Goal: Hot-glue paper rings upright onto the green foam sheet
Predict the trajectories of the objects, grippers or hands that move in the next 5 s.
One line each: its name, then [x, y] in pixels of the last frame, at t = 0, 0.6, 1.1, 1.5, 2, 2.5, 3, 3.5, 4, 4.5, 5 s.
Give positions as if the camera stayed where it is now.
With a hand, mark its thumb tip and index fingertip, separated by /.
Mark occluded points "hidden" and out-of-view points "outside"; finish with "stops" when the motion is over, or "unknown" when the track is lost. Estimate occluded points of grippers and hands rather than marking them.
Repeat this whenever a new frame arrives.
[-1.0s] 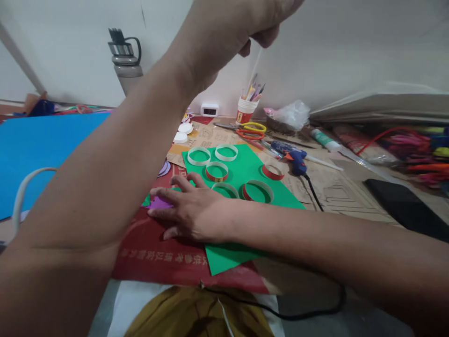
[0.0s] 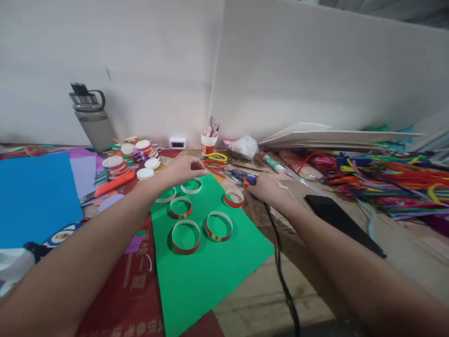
blue hot glue gun: [245, 177] [255, 167] [253, 166] [249, 167] [251, 167] [253, 167] [254, 167] [251, 166] [234, 177] [251, 167] [259, 161]
red paper ring: [186, 237] [186, 237] [186, 237] [194, 218] [192, 241] [192, 241] [192, 241] [188, 258] [204, 221] [214, 197] [215, 195]
small red paper ring: [181, 208] [181, 208] [181, 208] [196, 200] [214, 190] [197, 217] [223, 231] stops
large red paper ring: [219, 227] [219, 227] [219, 227] [219, 227] [219, 227] [219, 227] [246, 260] [249, 263] stops
left hand: [208, 173]/[204, 173] [188, 208]/[193, 194] [186, 223]/[193, 205] [189, 209]/[199, 209] [213, 195]/[220, 191] [206, 221]/[216, 215] [228, 221]/[229, 221] [191, 271]/[197, 243] unknown
right hand: [246, 187]/[250, 185] [248, 176]/[252, 174] [246, 179]/[246, 174] [242, 181]/[242, 173] [244, 181]/[244, 174] [245, 180]/[246, 175] [246, 180]/[248, 175] [242, 180]/[245, 170] [228, 191]/[230, 179] [242, 179]/[246, 173] [247, 174]/[252, 167]

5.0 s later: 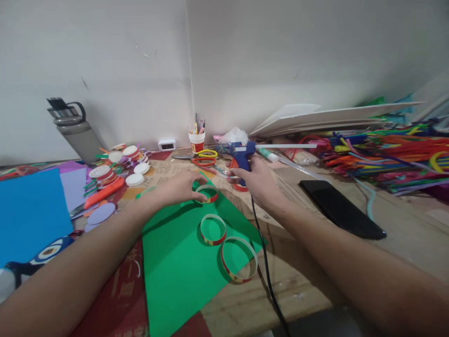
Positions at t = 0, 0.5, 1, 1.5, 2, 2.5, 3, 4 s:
left hand: [208, 200]/[208, 186] [219, 197]/[212, 180] [216, 190]/[213, 183] [215, 190]/[213, 183] [216, 192]/[215, 185] [216, 192]/[210, 179] [218, 195]/[213, 182] [215, 191]/[210, 179]

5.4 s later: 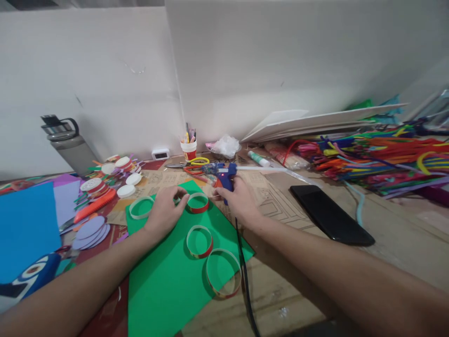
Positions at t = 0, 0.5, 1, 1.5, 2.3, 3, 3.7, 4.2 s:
blue hot glue gun: [224, 174] [217, 179] [217, 181] [217, 181] [218, 181] [214, 188] [212, 192] [212, 192]
left hand: [189, 193]/[187, 195] [189, 195]/[190, 197] [201, 210]/[191, 197] [200, 209]/[190, 198] [200, 210]/[189, 198] [202, 208]/[189, 196] stops
right hand: [217, 187]/[220, 179] [211, 194]/[212, 185] [211, 196]/[211, 187] [209, 196]/[211, 187] [211, 197]/[212, 188] [213, 201]/[211, 191] [212, 203]/[207, 189] [213, 204]/[208, 189]

